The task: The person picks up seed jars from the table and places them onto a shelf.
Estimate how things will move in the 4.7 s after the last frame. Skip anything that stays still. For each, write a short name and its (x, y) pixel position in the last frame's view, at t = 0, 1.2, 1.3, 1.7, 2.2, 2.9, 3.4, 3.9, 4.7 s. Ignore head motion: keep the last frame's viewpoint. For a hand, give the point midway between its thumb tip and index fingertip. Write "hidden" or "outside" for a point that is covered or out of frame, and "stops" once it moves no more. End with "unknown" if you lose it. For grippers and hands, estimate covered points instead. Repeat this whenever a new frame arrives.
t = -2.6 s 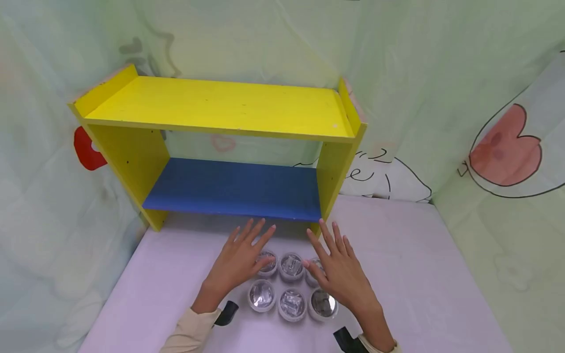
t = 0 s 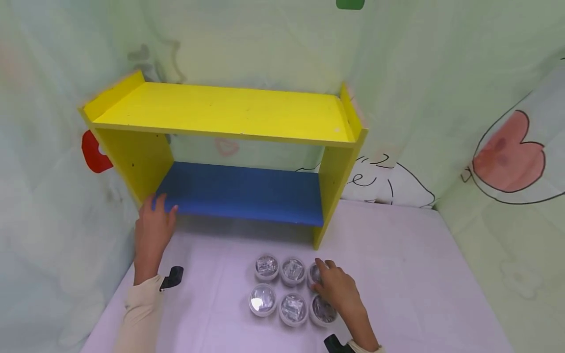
clear seed jar with purple label: (318, 275) (318, 262) (319, 259) (315, 240) (320, 228) (319, 220) (314, 219) (313, 215) (309, 191)
left hand: (182, 201) (201, 217) stops
right hand: (328, 273) (330, 258) (331, 255) (329, 236) (334, 219) (327, 217) (324, 214) (324, 214) (325, 189)

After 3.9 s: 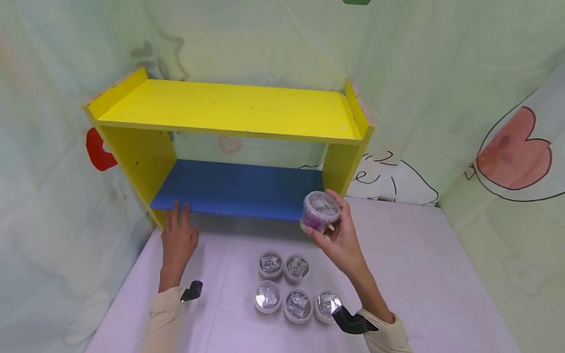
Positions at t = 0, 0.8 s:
clear seed jar with purple label: (319, 213) (317, 189)
right hand: (329, 212) (331, 187)

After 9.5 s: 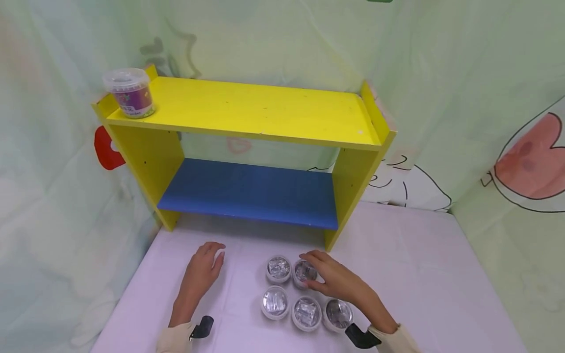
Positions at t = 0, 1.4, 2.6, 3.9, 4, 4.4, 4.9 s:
clear seed jar with purple label: (305, 274) (305, 270) (309, 247) (304, 224) (306, 221) (302, 218) (297, 212)
left hand: (237, 251) (236, 271) (237, 267) (239, 271) (239, 271) (240, 273) (219, 266)
right hand: (316, 269) (315, 267) (320, 244) (312, 220) (313, 218) (313, 216) (309, 211)

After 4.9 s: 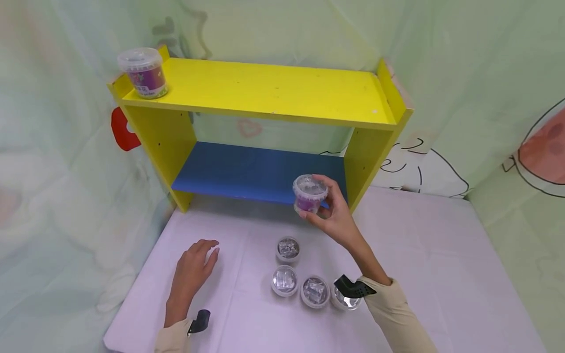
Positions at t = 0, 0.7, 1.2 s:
clear seed jar with purple label: (309, 195) (313, 165) (332, 129)
left hand: (232, 247) (209, 206) (199, 191)
right hand: (321, 195) (326, 165) (344, 127)

